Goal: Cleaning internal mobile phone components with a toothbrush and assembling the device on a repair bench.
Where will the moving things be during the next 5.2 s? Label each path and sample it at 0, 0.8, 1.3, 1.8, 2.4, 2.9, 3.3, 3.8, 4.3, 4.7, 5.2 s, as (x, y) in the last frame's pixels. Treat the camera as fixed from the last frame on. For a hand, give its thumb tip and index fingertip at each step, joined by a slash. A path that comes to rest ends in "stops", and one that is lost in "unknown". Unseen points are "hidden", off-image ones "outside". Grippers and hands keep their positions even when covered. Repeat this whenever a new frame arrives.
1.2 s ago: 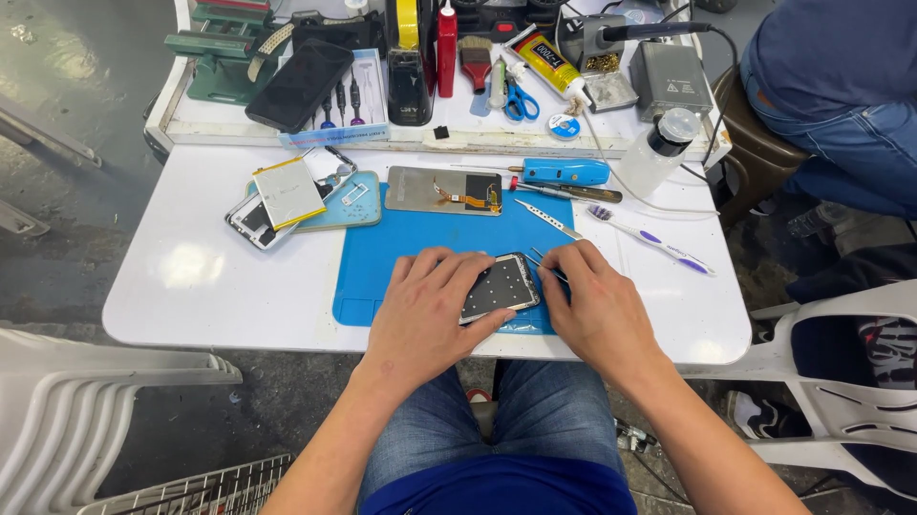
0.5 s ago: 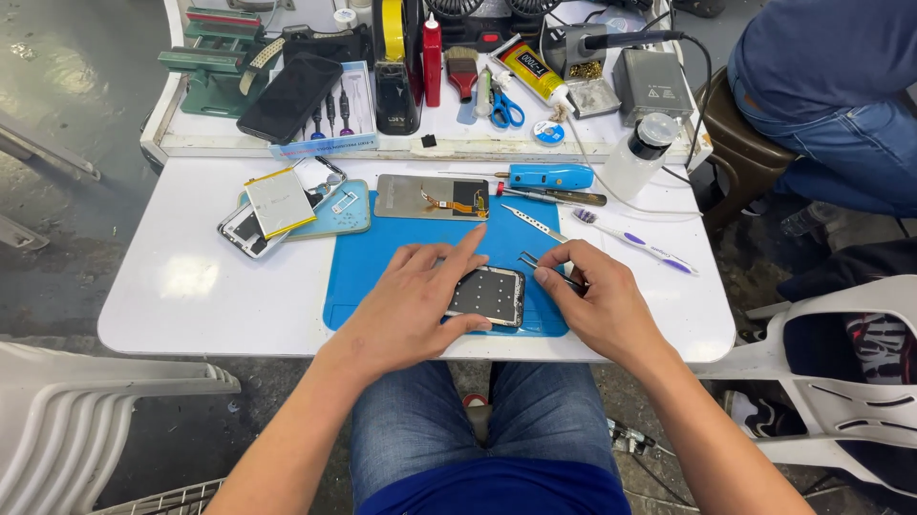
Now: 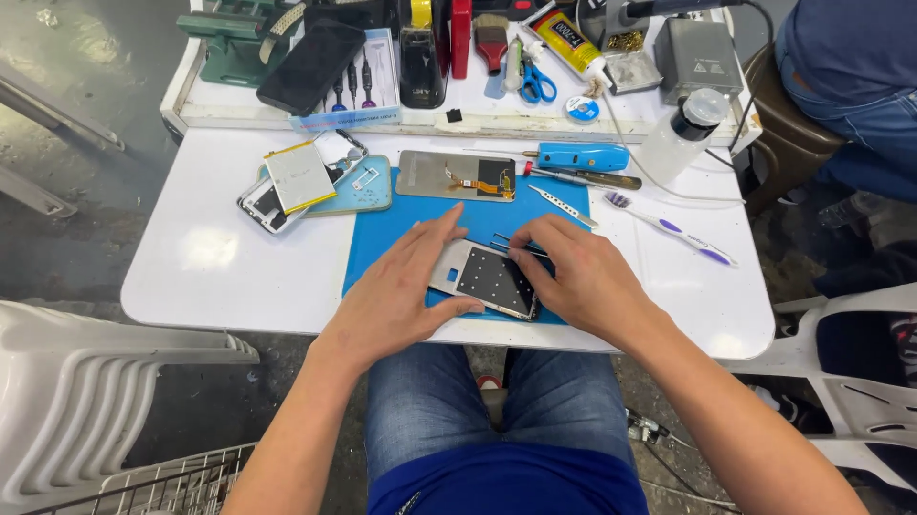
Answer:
curved metal tweezers: (539, 253) (530, 252) (546, 257) (576, 267) (589, 271) (579, 266) (576, 263) (553, 258) (558, 256) (566, 258) (611, 268)
left hand: (479, 311)/(464, 209) (479, 307)/(463, 214) (477, 303)/(464, 215) (475, 304)/(464, 218) (475, 306)/(464, 218) (474, 306)/(461, 217) (473, 302)/(463, 218) (471, 302)/(460, 219) (471, 303)/(460, 219) (472, 300)/(461, 219) (470, 315)/(475, 233)
right hand: (522, 256)/(515, 249) (515, 254)/(508, 249) (529, 256)/(520, 253) (560, 267)/(548, 264) (571, 273)/(560, 269) (564, 268)/(552, 266) (569, 276)/(554, 277) (547, 269)/(527, 270) (547, 267)/(537, 272) (555, 267)/(544, 270) (672, 237)/(678, 214)

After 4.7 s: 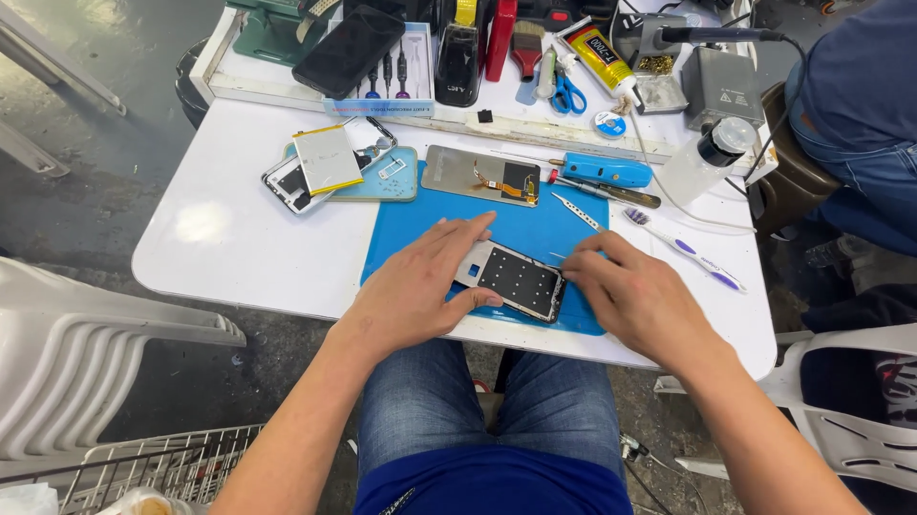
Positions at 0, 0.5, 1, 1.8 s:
silver phone frame with black dotted panel: (509, 280) (512, 284) (556, 357) (506, 501)
curved metal tweezers: (587, 266) (628, 281) stops
white and purple toothbrush: (685, 249) (685, 249) (701, 305) (493, 329)
left hand: (497, 299)/(494, 217) (494, 313)/(506, 232) (546, 396)/(543, 298) outside/(461, 391)
right hand: (580, 274)/(568, 276) (693, 256)/(701, 234) (726, 320)/(710, 317) (509, 353)/(503, 337)

